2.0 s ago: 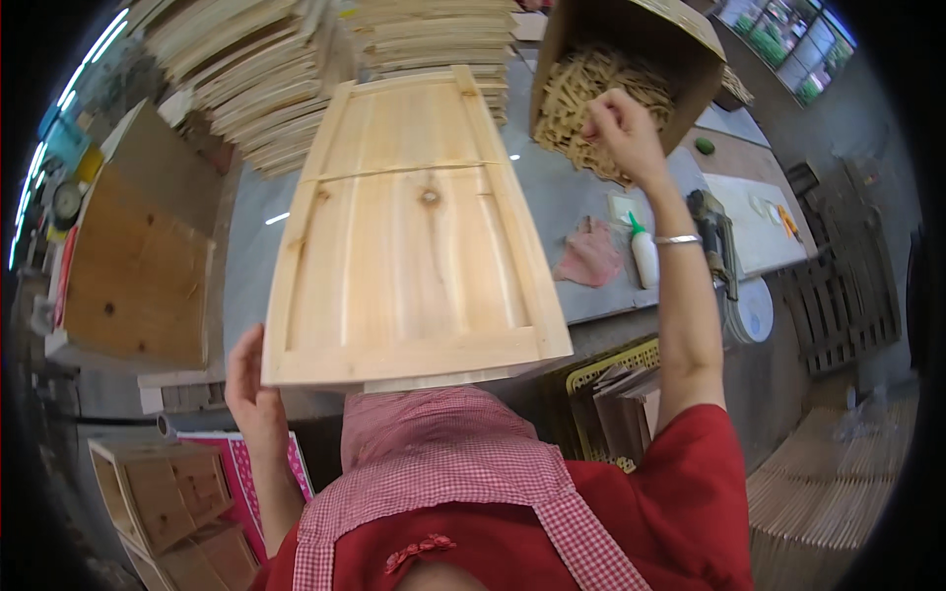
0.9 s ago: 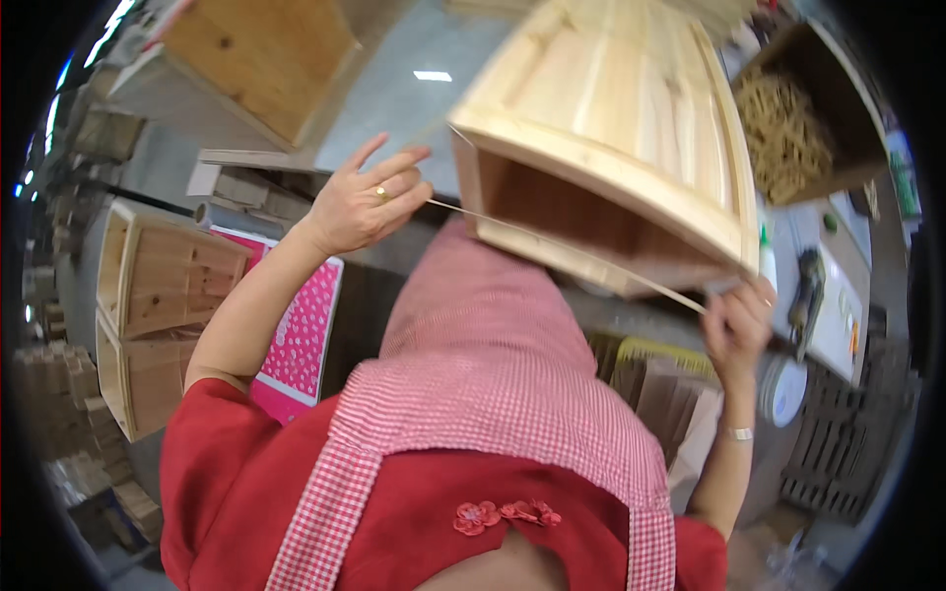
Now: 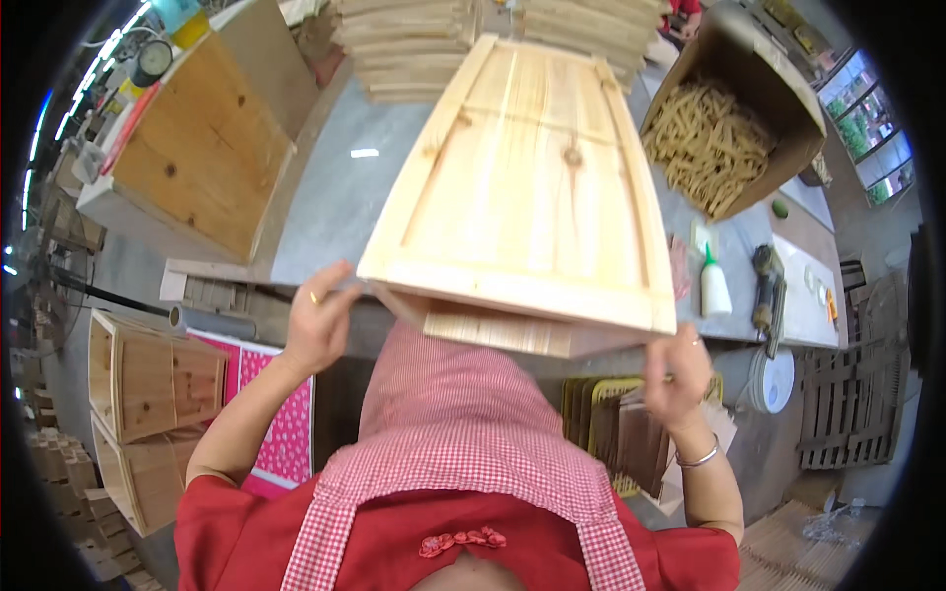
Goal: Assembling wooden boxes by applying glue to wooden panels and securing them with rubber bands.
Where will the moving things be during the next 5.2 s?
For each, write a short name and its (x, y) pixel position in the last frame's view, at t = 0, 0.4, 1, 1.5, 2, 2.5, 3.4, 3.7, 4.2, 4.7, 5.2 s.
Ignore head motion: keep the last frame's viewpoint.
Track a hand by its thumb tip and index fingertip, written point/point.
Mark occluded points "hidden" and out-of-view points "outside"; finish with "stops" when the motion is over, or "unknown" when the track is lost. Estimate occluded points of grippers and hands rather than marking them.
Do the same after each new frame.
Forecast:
tapered wooden box: (529, 199) (530, 194) (514, 201) (485, 109) (481, 99) (484, 105) (507, 137) (510, 165) (555, 112) (552, 113) (517, 111)
tan rubber band: (510, 303) (501, 293) (488, 278) (477, 266) stops
tan rubber band: (544, 126) (544, 126) (544, 126) (544, 126) (544, 126) (544, 126) (544, 126) (544, 126) (544, 126) (458, 205) (464, 163)
left hand: (351, 298)/(369, 277) (463, 77)/(455, 103) (480, 82)/(460, 101) (349, 22)/(342, 41) (349, 71)/(354, 82) (305, 112)/(287, 81) (737, 34)/(689, 18) unknown
right hand: (644, 331)/(646, 326) (633, 101)/(629, 123) (598, 106)/(617, 122) (610, 62)/(655, 35) (597, 99)/(661, 58) (627, 163)/(607, 159) (648, 190)/(640, 213) (733, 12)/outside outside outside/(770, 6) outside/(738, 16)

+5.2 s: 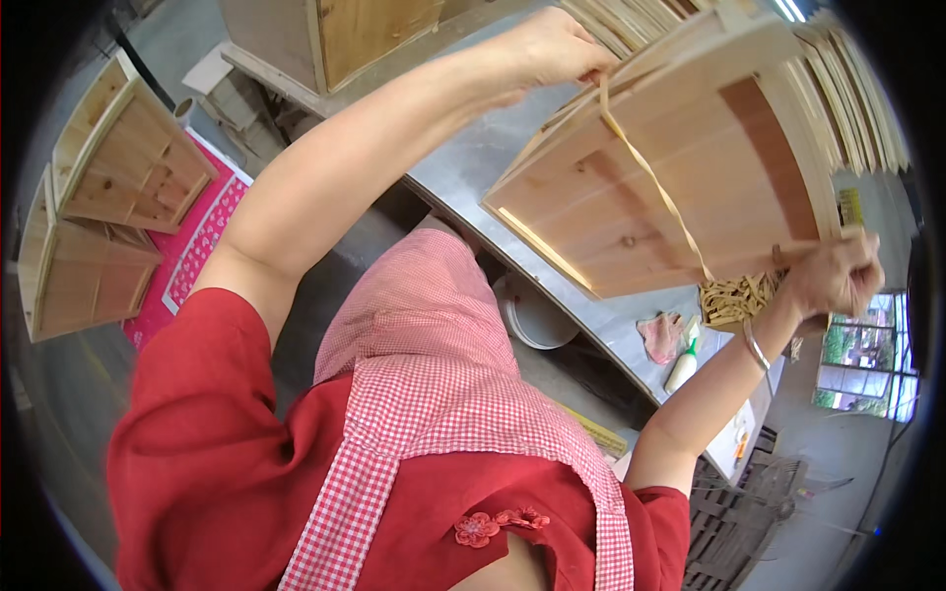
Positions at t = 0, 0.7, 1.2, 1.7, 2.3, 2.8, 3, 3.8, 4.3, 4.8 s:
tapered wooden box: (680, 170) (700, 154) (747, 74) (749, 120) (730, 123) (737, 112) (749, 134) (708, 134) (788, 112) (788, 112)
tan rubber band: hidden hidden hidden hidden hidden hidden hidden (657, 234) (835, 167) (833, 140)
tan rubber band: (658, 185) (700, 181) hidden hidden hidden hidden hidden hidden hidden hidden
left hand: (606, 60)/(596, 77) (773, 69)/(773, 49) (780, 69)/(774, 51) (737, 12)/(731, 19) (716, 9)/(713, 36) outside/(694, 13) outside/(696, 3) outside (755, 16)/(742, 1) (858, 94)/(835, 97)
right hand: (868, 243)/(848, 249) (847, 261)/(843, 248) (853, 253)/(844, 260) (822, 210)/(812, 205) (793, 141)/(788, 155) (800, 133)/(792, 136) (800, 122)/(791, 124) (646, 238)/(643, 242) (818, 163)/(809, 165) (847, 160)/(855, 183)

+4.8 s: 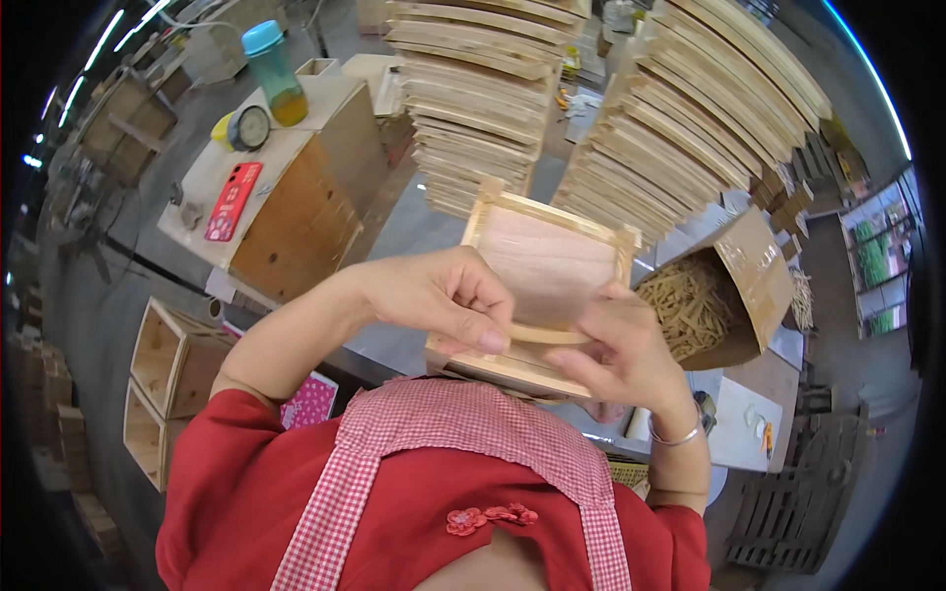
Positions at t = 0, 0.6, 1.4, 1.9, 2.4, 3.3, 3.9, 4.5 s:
tapered wooden box: (540, 284) (540, 284) (529, 298) (528, 295) (519, 276) (512, 300) (521, 312) (512, 293)
tan rubber band: (544, 335) (538, 324) (511, 394) hidden hidden hidden (485, 382) (485, 382)
left hand: (499, 341)/(493, 342) (419, 329)/(412, 308) (432, 358)/(434, 322) (468, 238)/(469, 207) (452, 225)/(452, 206) (443, 172)/(470, 202) (474, 240)/(491, 216) (457, 222)/(466, 206)
right hand: (561, 346)/(594, 345) (633, 364)/(658, 356) (609, 396)/(624, 368) (620, 296)/(634, 262) (617, 266)/(616, 239) (612, 358)/(583, 351) (629, 333)/(638, 299) (613, 302)/(618, 278)

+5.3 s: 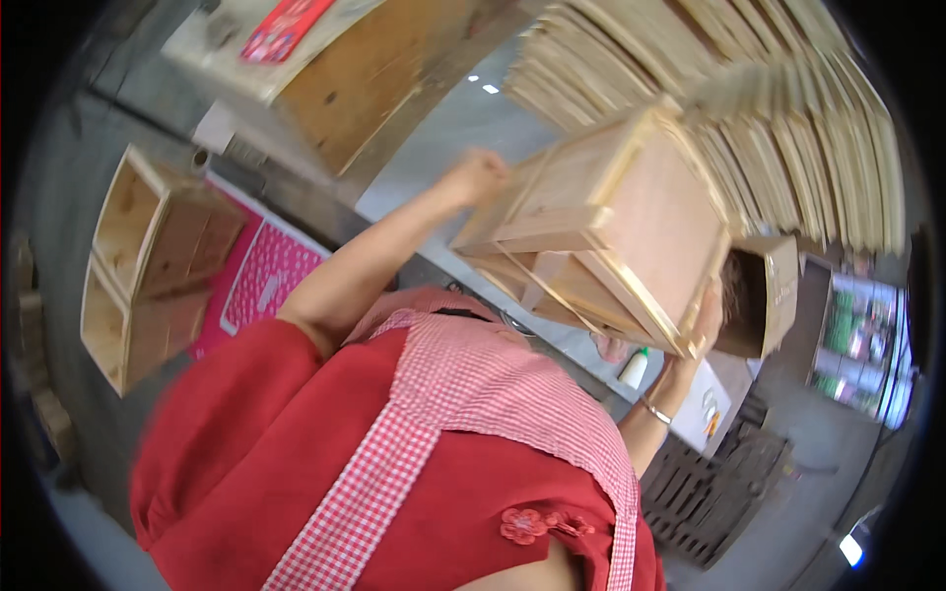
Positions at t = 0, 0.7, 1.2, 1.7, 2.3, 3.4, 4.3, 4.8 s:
tapered wooden box: (613, 229) (622, 221) (577, 218) (676, 280) (682, 281) (595, 302) (597, 219) (573, 220)
left hand: (507, 169)/(506, 174) (586, 130)/(588, 125) (544, 152)/(554, 153) (651, 163)/(664, 196) (621, 157)/(649, 195) (604, 178)/(610, 192) (595, 101)/(585, 114) (600, 78)/(598, 83)
right hand: (711, 285)/(699, 265) (672, 284)/(686, 261) (572, 265)/(562, 253) (639, 366)/(634, 337) (686, 416)/(700, 375) (691, 383)/(724, 366) (718, 252)/(737, 231) (592, 90)/(632, 68)

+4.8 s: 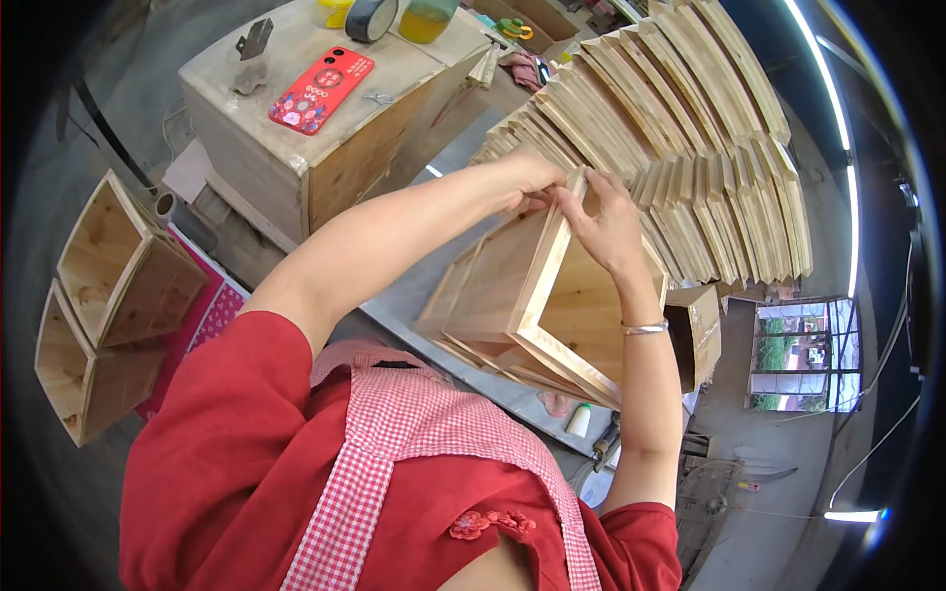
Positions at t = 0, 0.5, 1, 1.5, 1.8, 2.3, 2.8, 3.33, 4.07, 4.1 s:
tapered wooden box: (540, 295) (532, 296) (556, 301) (551, 289) (563, 289) (535, 267) (546, 268) (482, 241) (232, 392) (220, 404)
tan rubber band: (538, 251) (543, 244) (506, 276) hidden hidden hidden hidden hidden hidden hidden
left hand: (563, 179)/(561, 183) (579, 170)/(572, 169) (519, 230)/(526, 249) (507, 228)/(527, 228) (530, 207)/(530, 199) (569, 205)/(566, 166) (592, 407)/(632, 383) (565, 205)/(534, 173) (185, 483)/(186, 466) (176, 488)/(177, 474)
right hand: (563, 194)/(591, 173) (567, 197)/(591, 174) (572, 190)/(591, 167) (577, 194)/(597, 171) (660, 269)/(664, 254) (659, 284)/(657, 271) (612, 394)/(626, 358) (635, 366)/(635, 331) (344, 390)/(307, 347) (305, 398)/(265, 358)

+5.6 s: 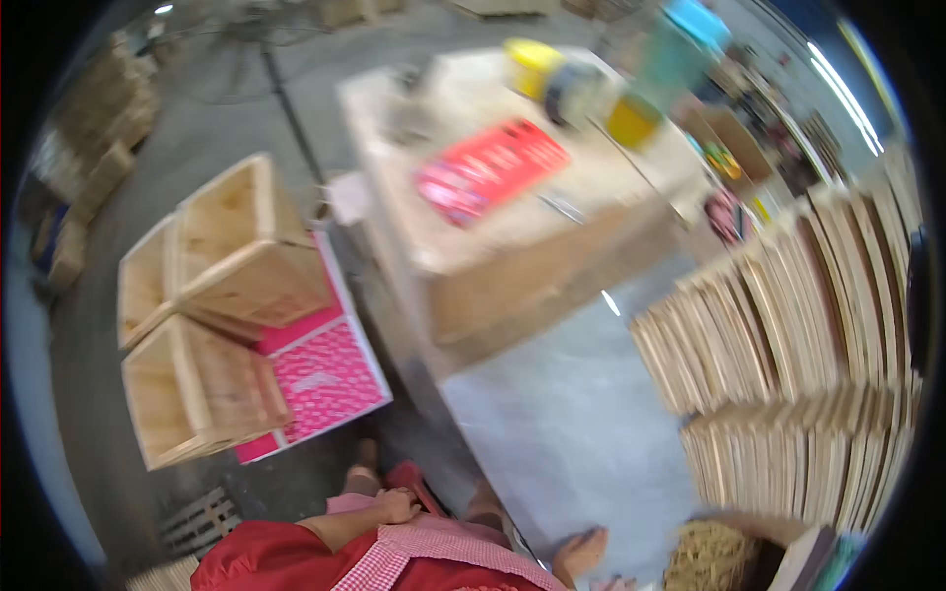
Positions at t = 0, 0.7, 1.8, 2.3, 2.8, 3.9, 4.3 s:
wooden side panel: hidden hidden hidden hidden hidden (554, 512) (549, 481)
left hand: (416, 506)/(410, 501) (425, 520)/(425, 515) (552, 500)/(555, 482) (552, 500)/(556, 484) (576, 500)/(586, 478) (510, 517)/(528, 506) (490, 484)/(499, 470)

